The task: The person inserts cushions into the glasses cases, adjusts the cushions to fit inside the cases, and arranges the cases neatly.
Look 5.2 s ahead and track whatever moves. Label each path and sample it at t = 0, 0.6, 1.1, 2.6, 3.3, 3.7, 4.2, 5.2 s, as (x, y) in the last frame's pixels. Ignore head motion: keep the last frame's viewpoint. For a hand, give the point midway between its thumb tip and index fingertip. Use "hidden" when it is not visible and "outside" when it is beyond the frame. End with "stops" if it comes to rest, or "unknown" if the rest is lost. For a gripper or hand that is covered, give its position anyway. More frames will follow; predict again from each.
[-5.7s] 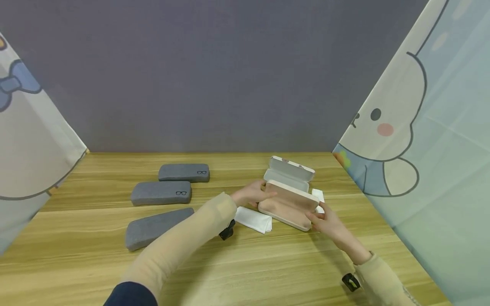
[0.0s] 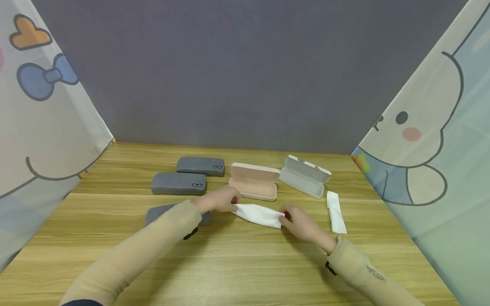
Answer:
folded white tissue cushion: (258, 215) (257, 191) (254, 179) (252, 188) stops
left hand: (233, 212) (232, 189) (231, 178) (229, 188) (231, 188) (231, 184) (232, 174) (233, 167)
right hand: (280, 221) (282, 195) (278, 180) (273, 187) (272, 188) (274, 187) (278, 185) (276, 179)

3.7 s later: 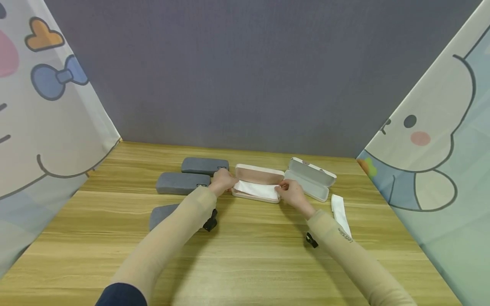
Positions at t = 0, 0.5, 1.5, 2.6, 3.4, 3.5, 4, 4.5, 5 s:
left hand: (235, 185) (236, 175) (237, 169) (238, 172) stops

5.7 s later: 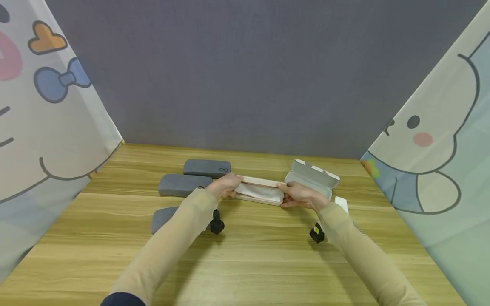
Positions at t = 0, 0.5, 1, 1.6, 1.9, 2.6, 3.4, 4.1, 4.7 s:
left hand: (238, 178) (238, 178) (237, 178) (237, 180) (237, 180) (239, 182) (239, 187) (237, 193) (233, 199)
right hand: (278, 189) (278, 191) (278, 192) (278, 192) (278, 191) (280, 189) (279, 192) (276, 198) (274, 198)

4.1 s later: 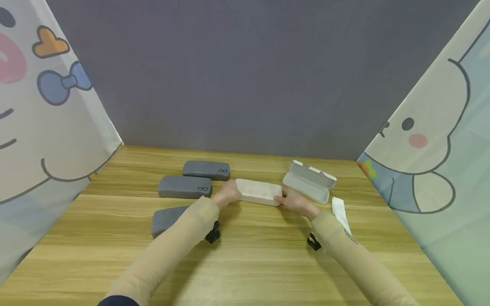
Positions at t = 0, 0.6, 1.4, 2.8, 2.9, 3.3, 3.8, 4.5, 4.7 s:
pale pink glasses case: (259, 192) (256, 194) (258, 205) (260, 214) (259, 214) (263, 216) stops
left hand: (236, 194) (232, 199) (233, 213) (237, 219) (238, 217) (255, 184) (276, 166) (291, 168) (294, 168)
right hand: (274, 199) (272, 199) (274, 210) (278, 219) (281, 218) (303, 195) (330, 187) (337, 186) (335, 187)

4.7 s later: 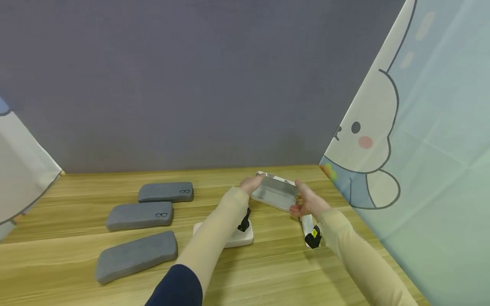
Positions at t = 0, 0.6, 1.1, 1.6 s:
white glasses case with grey lining: (276, 191) (275, 191) (274, 192) (262, 193)
left hand: (259, 178) (262, 177) (261, 177) (247, 180)
right hand: (300, 193) (297, 196) (295, 196) (283, 195)

